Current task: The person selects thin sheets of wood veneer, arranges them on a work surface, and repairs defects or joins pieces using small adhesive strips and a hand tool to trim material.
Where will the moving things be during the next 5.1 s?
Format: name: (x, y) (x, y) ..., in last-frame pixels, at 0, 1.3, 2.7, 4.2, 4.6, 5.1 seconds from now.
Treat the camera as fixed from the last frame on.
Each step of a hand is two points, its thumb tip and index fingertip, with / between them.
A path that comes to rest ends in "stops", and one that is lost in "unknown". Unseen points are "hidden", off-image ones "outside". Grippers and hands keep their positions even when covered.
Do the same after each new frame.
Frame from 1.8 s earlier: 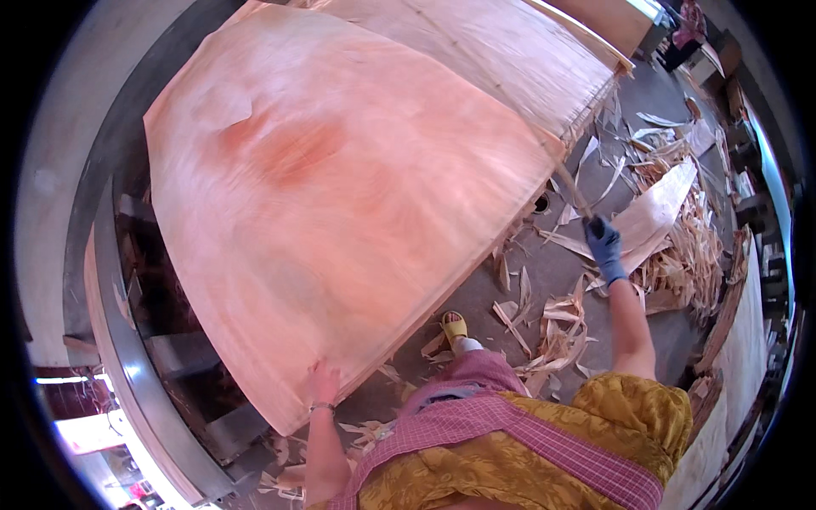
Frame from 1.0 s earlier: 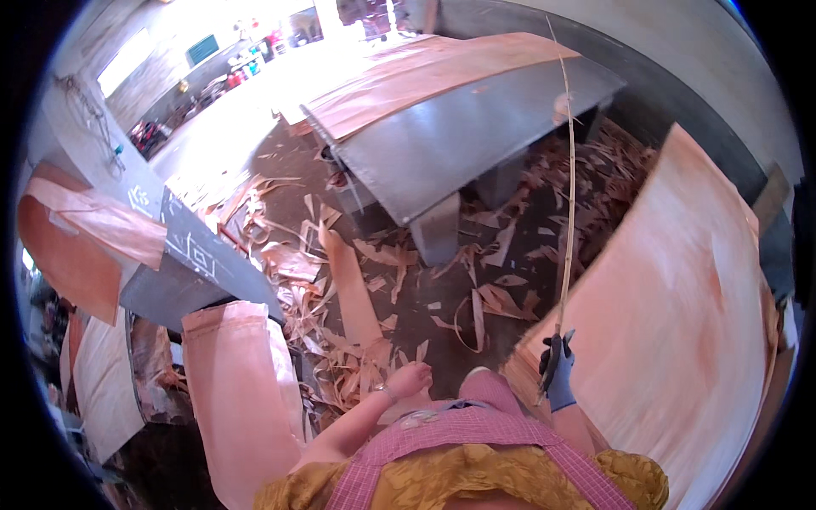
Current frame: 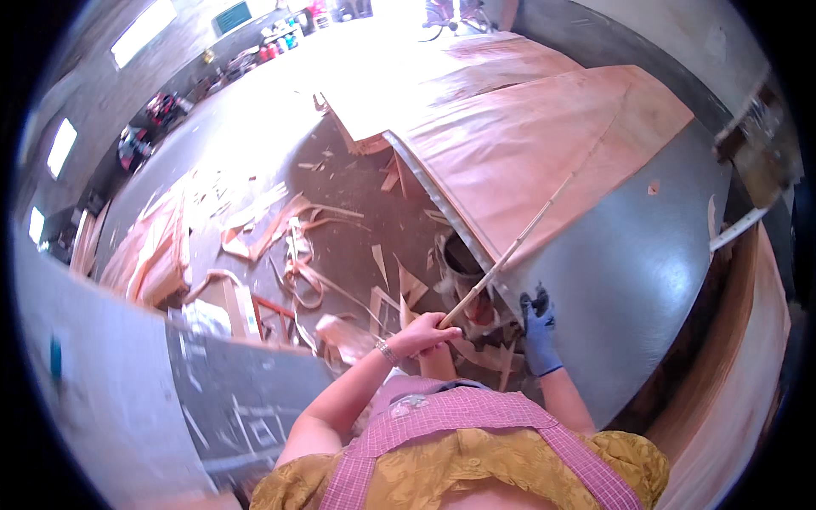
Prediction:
long thin bamboo stick: (556, 195) (481, 75) (510, 229) hidden (604, 422) (626, 440)
large veneer sheet with a hole: (542, 153) (540, 134) (537, 138) (617, 216) (613, 216) (621, 226)
small utility knife: (541, 291) (459, 92) hidden hidden hidden hidden
left hand: (464, 329)/(453, 334) (425, 158)/(438, 146) (370, 134)/(389, 150) (490, 215)/(488, 218) (496, 257)/(490, 268) (524, 282)/(534, 272)
right hand: (525, 297)/(538, 288) (445, 96)/(459, 95) (532, 209)/(537, 207) (630, 405)/(618, 418) (578, 437)/(576, 448) (606, 452)/(601, 462)

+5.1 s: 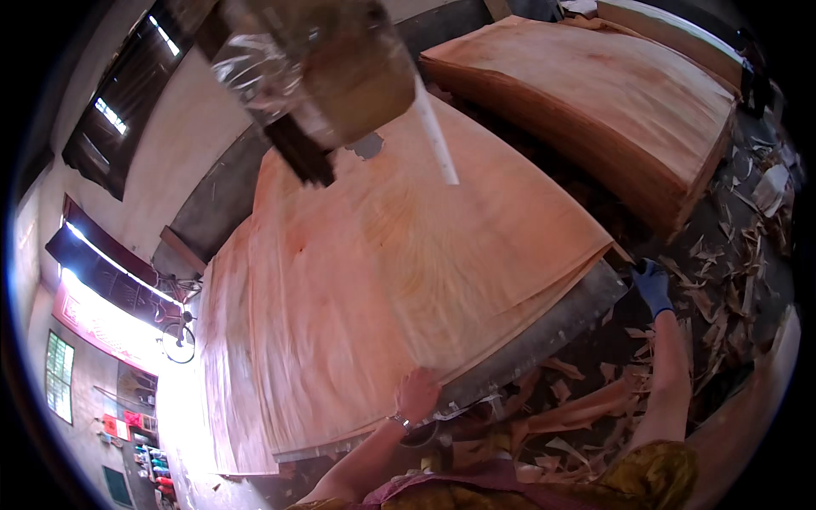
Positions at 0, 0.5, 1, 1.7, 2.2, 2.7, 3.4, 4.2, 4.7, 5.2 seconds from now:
long thin bamboo stick: (621, 252) (551, 183) (363, 267) (324, 270) stops
large veneer sheet with a hole: (395, 255) (412, 256) (395, 255) stops
ragged veneer scrap: (584, 408) (584, 408) (584, 408) (584, 408) (567, 417) (572, 420) (574, 405) (605, 330) (625, 217) (613, 113)
small utility knife: hidden hidden (430, 394) (542, 490) (584, 421) (584, 424) (571, 423) (654, 322) (662, 217) (634, 77)
left hand: (438, 387)/(430, 372) (442, 390)/(437, 375) (405, 348)/(408, 360) (518, 346)/(520, 317) (551, 311)/(543, 284) (550, 307)/(542, 282) unknown
right hand: (630, 268)/(640, 269) (671, 320)/(682, 314) (429, 409)/(430, 405) (527, 491)/(526, 491) (581, 420)/(579, 422) (582, 424)/(585, 422) (568, 425)/(573, 421) (647, 333)/(649, 323) (662, 196)/(656, 186) (645, 78)/(637, 76)

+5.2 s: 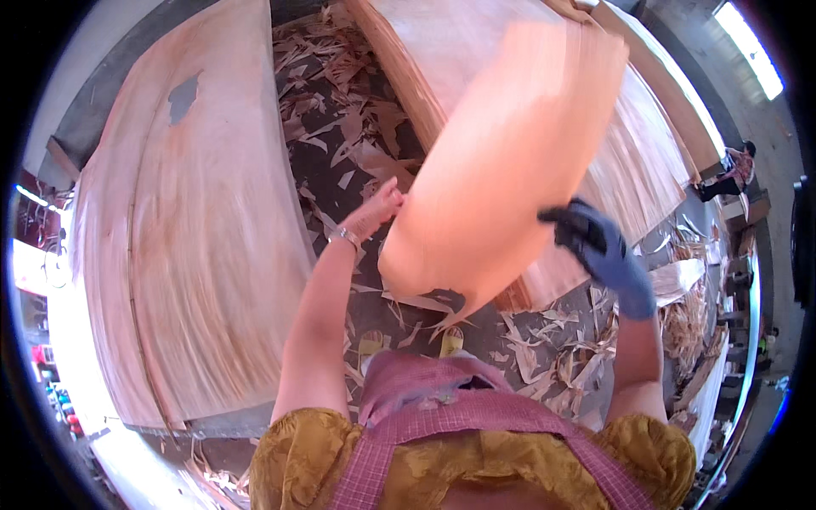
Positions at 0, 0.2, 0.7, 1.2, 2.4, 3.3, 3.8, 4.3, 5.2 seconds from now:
ragged veneer scrap: (497, 178) (497, 115) (431, 31) outside (186, 116) (197, 108) (189, 112) stops
small utility knife: (549, 197) (584, 89) outside hidden (169, 74) (161, 87) (174, 117) (187, 127) (188, 130)
left hand: (397, 189)/(391, 182) (379, 141)/(376, 155) (378, 47)/(407, 61) outside (208, 93)/(211, 99) (224, 85)/(230, 85) (200, 112)/(187, 123) (197, 124)/(184, 143) (198, 132)/(185, 149)
right hand: (561, 234)/(549, 217) (572, 109)/(554, 105) outside (357, 17)/(360, 16) (174, 69)/(172, 68) (165, 81)/(161, 83) (180, 108)/(180, 110) (189, 119)/(187, 123) (190, 124)/(187, 126)

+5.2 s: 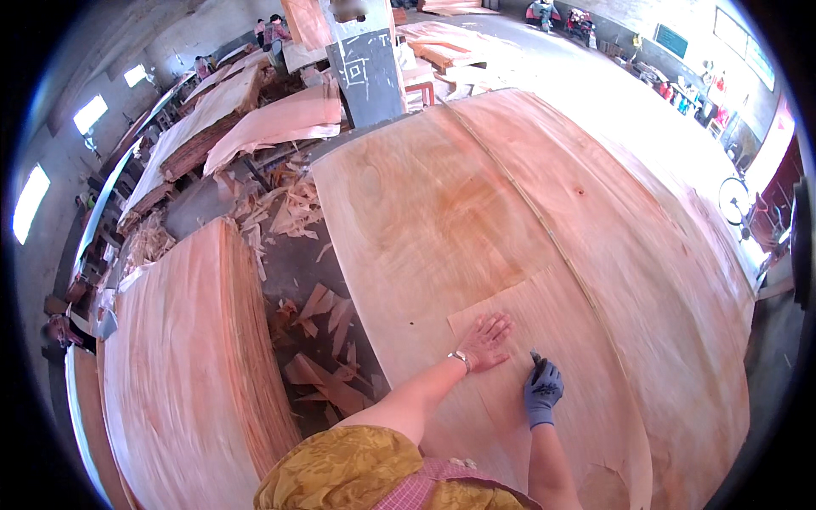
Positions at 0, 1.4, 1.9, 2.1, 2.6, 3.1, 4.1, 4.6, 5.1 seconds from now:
small utility knife: (535, 358) (516, 299) (515, 307) (510, 320) (503, 399) (526, 482) (582, 414) (603, 379) (615, 476)
left hand: (508, 354)/(512, 322) (507, 300)/(517, 287) (507, 305)/(517, 288) (507, 304)/(517, 287) (506, 302)/(516, 288) (519, 339)/(533, 325) (537, 307)/(549, 274) (523, 317)/(538, 296) (566, 381)/(589, 355)
right hand: (537, 367)/(543, 363) (512, 319)/(523, 316) (511, 321)/(520, 319) (505, 335)/(514, 335) (501, 417)/(510, 418) (528, 491)/(533, 490) (527, 308)/(527, 307) (607, 384)/(610, 386) (614, 487)/(620, 481)

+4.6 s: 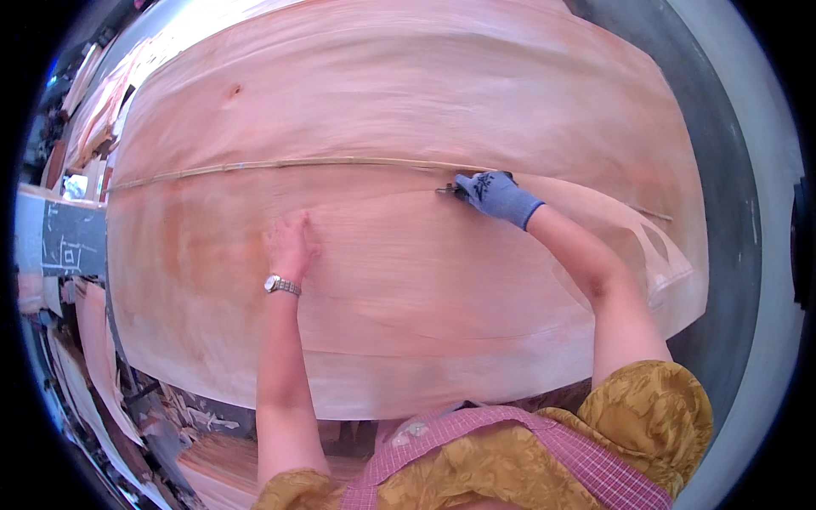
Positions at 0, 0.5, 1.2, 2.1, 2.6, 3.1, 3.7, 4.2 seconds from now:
ragged veneer scrap: (440, 261) (440, 261) (440, 261) (440, 261) (440, 261) (501, 261) (478, 212) (589, 281)
leaf-shaped veneer patch: hidden hidden hidden (464, 276) (464, 276) (464, 276) (449, 285) (434, 282)
small utility knife: (449, 190) (574, 223) (553, 200) (502, 265) (559, 341) (604, 282) (558, 230) hidden
left hand: (318, 252)/(305, 217) (421, 238)/(407, 194) (411, 238)/(398, 195) (453, 269)/(438, 223) (451, 273)/(435, 225) (448, 273)/(431, 227) (453, 268)/(427, 228) (455, 247)/(430, 209)
right hand: (459, 191)/(464, 186) (587, 230)/(585, 220) (565, 203)/(565, 195) (518, 278)/(520, 270) (569, 353)/(569, 345) (601, 285)/(604, 278) (576, 226)/(578, 215) (681, 382)/(688, 375)

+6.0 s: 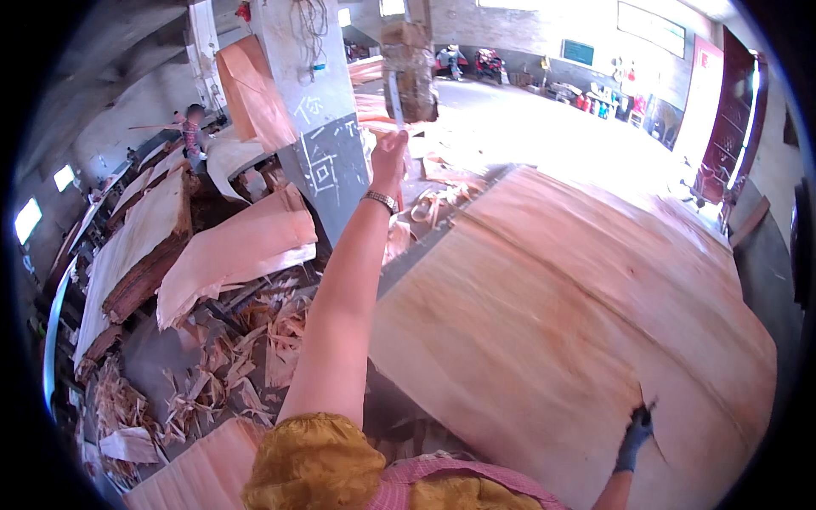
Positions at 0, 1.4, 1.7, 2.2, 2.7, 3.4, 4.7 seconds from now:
small utility knife: (650, 407) hidden hidden (635, 451) (625, 442) (660, 476) (682, 494)
long white tape strip: (396, 108) (430, 354) (497, 484) (628, 426) (621, 425) (648, 472) (671, 496)
left hand: (404, 135)/(406, 139) (480, 228)/(515, 238) (591, 437)/(575, 443) (648, 372)/(645, 368) (623, 397)/(631, 386) (634, 447)/(651, 442) (662, 485)/(674, 476)
right hand: (643, 408)/(638, 410) (482, 346)/(511, 335) (561, 460)/(602, 447) (624, 451)/(618, 450) (618, 443)/(611, 445) (653, 480)/(645, 484) (676, 496)/(669, 500)

